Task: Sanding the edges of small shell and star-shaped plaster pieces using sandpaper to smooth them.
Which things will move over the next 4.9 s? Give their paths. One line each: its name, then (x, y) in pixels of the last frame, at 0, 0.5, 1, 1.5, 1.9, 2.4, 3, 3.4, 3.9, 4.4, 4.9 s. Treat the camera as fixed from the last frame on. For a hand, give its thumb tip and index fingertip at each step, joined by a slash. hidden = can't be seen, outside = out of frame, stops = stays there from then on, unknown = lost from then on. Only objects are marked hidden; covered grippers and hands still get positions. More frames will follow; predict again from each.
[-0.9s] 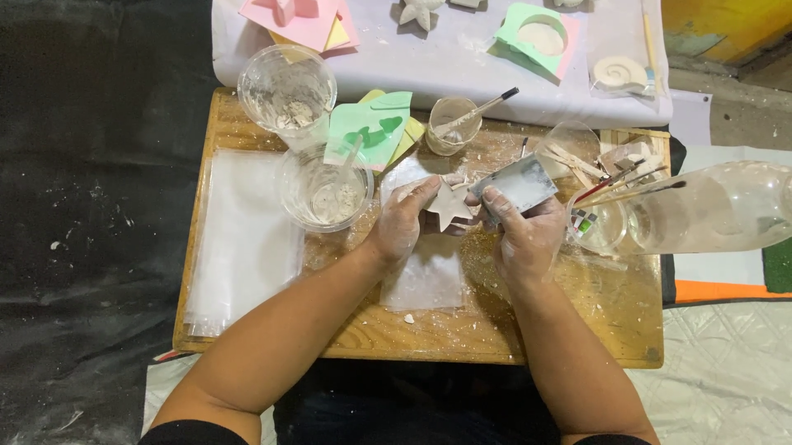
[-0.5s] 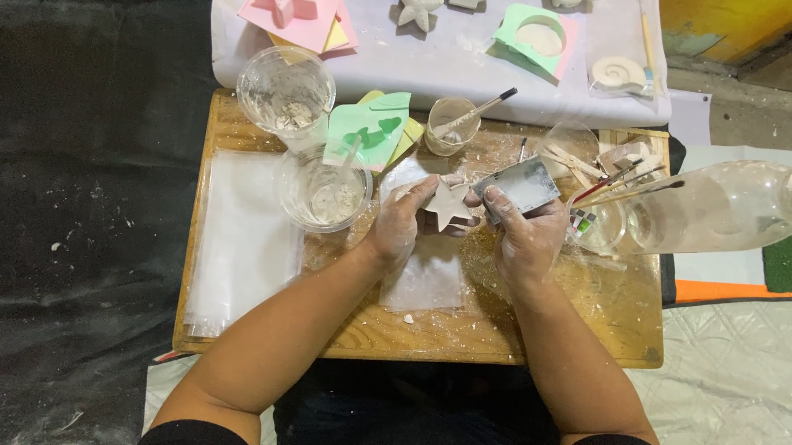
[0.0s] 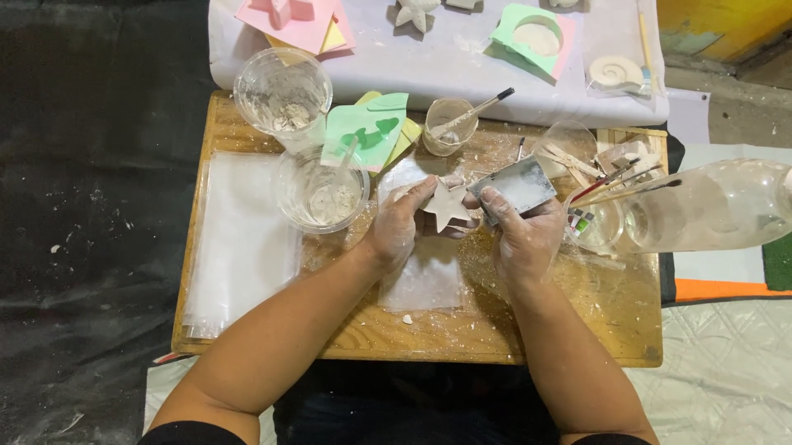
white plaster star: (447, 204) (446, 205) (444, 205) (442, 208) (442, 212) (443, 209) (442, 213) (440, 215) (439, 211) (439, 201) (443, 185)
gray sandpaper piece: (512, 189) (510, 188) (506, 188) (501, 190) (497, 193) (510, 190) (496, 196) (492, 202) (495, 202) (510, 198) (516, 175)
left hand: (431, 178)/(455, 192) (430, 179)/(456, 192) (430, 177)/(455, 195) (428, 172)/(449, 202) (425, 176)/(443, 213) (427, 171)/(451, 203) (429, 171)/(447, 220) (428, 168)/(452, 213) (424, 166)/(456, 204) (415, 160)/(458, 185) (414, 169)/(443, 180)
right hand: (478, 187)/(492, 190) (475, 187)/(490, 189) (473, 194)/(488, 195) (467, 195)/(489, 197) (463, 207)/(489, 209) (478, 203)/(500, 202) (466, 211)/(491, 207) (459, 221)/(484, 217) (463, 222)/(486, 215) (472, 214)/(491, 205) (486, 186)/(507, 182)

